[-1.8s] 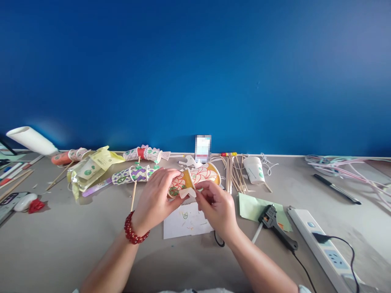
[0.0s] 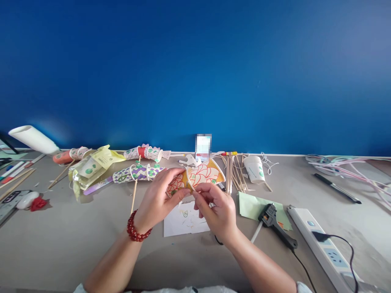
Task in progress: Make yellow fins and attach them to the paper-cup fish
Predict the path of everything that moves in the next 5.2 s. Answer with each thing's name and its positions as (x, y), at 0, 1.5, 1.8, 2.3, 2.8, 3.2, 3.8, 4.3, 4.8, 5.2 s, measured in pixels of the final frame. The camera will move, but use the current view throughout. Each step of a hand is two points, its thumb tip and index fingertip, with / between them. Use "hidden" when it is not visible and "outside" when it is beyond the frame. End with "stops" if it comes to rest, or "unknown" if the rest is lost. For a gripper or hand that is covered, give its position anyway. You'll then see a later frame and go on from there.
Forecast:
paper-cup fish with yellow fins: (195, 178) (195, 178) (195, 176) (195, 176) (195, 175) (190, 180) (188, 198) stops
left hand: (188, 189)/(188, 171) (189, 190)/(187, 170) (181, 187)/(181, 188) (177, 184)/(179, 193) (177, 184)/(181, 188) (182, 197)/(181, 176) (174, 207)/(178, 187) (182, 195)/(185, 183) (195, 187)/(193, 189) (194, 186)/(194, 189)
right hand: (196, 193)/(195, 195) (197, 191)/(197, 194) (198, 186)/(198, 189) (195, 187)/(196, 190) (195, 184)/(196, 188) (195, 182)/(196, 186) (208, 197)/(207, 197) (204, 197)/(199, 199) (202, 195)/(200, 201) (201, 194)/(200, 201)

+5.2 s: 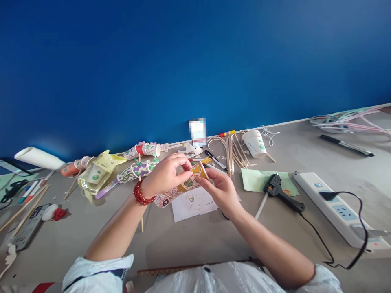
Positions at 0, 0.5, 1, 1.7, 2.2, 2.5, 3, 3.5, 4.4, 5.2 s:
left hand: (190, 171)/(190, 174) (190, 172)/(190, 174) (195, 170)/(195, 173) (195, 172)/(193, 175) (184, 177)/(187, 162) (166, 201)/(163, 171) (165, 203)/(165, 183) (165, 204)/(166, 184) (167, 202)/(162, 181) (171, 200)/(165, 183)
right hand: (197, 177)/(198, 184) (197, 177)/(196, 183) (196, 178)/(196, 183) (197, 180)/(199, 186) (200, 176)/(200, 180) (207, 170)/(206, 171) (213, 184)/(211, 178) (211, 181)/(212, 191) (208, 184)/(209, 189) (208, 184)/(208, 181)

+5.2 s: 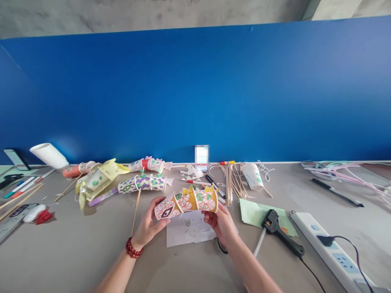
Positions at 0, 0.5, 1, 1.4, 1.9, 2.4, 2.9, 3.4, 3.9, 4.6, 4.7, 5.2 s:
paper-cup fish with yellow fins: (187, 202) (187, 207) (186, 207) (184, 213) (189, 212) (193, 210) (191, 209) (162, 194) (163, 201) (178, 212) stops
left hand: (169, 218)/(165, 200) (173, 222)/(169, 198) (181, 214)/(182, 201) (178, 204)/(192, 212) (186, 215)/(192, 206) (186, 224)/(185, 202) (180, 220)/(181, 199) (160, 194)/(163, 187) (161, 198)/(167, 195) (178, 211)/(181, 204) stops
right hand: (207, 206)/(207, 204) (204, 210)/(204, 209) (213, 201)/(203, 206) (198, 217)/(193, 208) (204, 215)/(208, 206) (202, 220)/(220, 192) (205, 217)/(220, 191) (191, 233)/(184, 226) (187, 218)/(182, 211) (208, 216)/(204, 213) (216, 211)/(213, 213) (225, 208)/(222, 211)

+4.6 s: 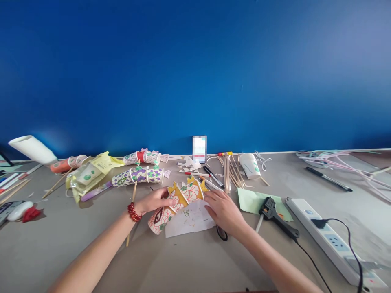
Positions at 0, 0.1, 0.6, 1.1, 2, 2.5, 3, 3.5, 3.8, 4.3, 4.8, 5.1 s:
black-handled scissors: (221, 229) (221, 229) (221, 229) (221, 229) (221, 229) (221, 229) (221, 229) (221, 229) (222, 219) (237, 239) (213, 244) (203, 245)
left hand: (177, 201)/(179, 194) (178, 200)/(180, 194) (177, 199)/(179, 196) (176, 202)/(177, 193) (172, 213)/(170, 193) (171, 214)/(169, 195) (168, 210)/(167, 192) (169, 210)/(167, 193) (169, 211)/(167, 193) (172, 217)/(175, 199) (188, 237)/(193, 244) (184, 243)/(184, 250)
right hand: (207, 204)/(203, 202) (215, 200)/(212, 202) (223, 197)/(220, 199) (225, 191)/(223, 193) (219, 184)/(218, 188) (232, 174)/(230, 177) (240, 173)/(239, 176) (219, 190)/(219, 191) (217, 212)/(222, 209) (233, 233)/(236, 232) (210, 238)/(207, 246) (214, 245)/(202, 253)

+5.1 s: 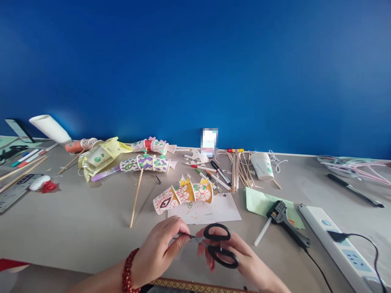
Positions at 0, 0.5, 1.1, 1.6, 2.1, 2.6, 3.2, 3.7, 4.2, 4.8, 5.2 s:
paper-cup fish with yellow fins: (183, 194) (183, 194) (184, 195) (186, 192) (184, 190) (186, 191) (187, 191) (187, 192) (188, 187) stops
black-handled scissors: (208, 242) (207, 245) (221, 209) (225, 223) (217, 217) (217, 221) (219, 214) (218, 224) (221, 210) (223, 211) (225, 211)
left hand: (185, 234)/(185, 241) (189, 242)/(186, 242) (182, 201)/(181, 181) (183, 193)/(186, 187) (183, 193)/(185, 187) (183, 191)/(186, 188) (188, 193)/(190, 191) (189, 192)/(192, 190) (190, 196)/(190, 191) stops
right hand: (217, 242)/(203, 247) (196, 254)/(194, 252) (210, 205)/(203, 205) (210, 213)/(203, 210) (201, 208)/(198, 206) (201, 211)/(196, 205) (203, 203)/(196, 206) (201, 209)/(193, 202) (206, 199)/(198, 204) stops

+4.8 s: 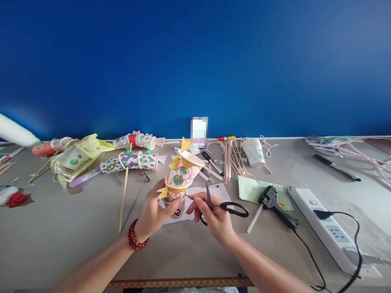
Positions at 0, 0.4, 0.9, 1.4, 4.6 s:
paper-cup fish with yellow fins: (179, 186) (179, 184) (180, 184) (179, 184) (170, 170)
black-handled scissors: (216, 208) (218, 207) (218, 212) (218, 209) (210, 192)
left hand: (181, 197)/(180, 187) (181, 196)/(181, 187) (181, 195)/(181, 187) (181, 195)/(181, 187) (175, 190)/(170, 174)
right hand: (197, 198)/(189, 200) (198, 198)/(189, 202) (197, 203)/(187, 199) (198, 199)/(189, 200) (192, 186)/(183, 188)

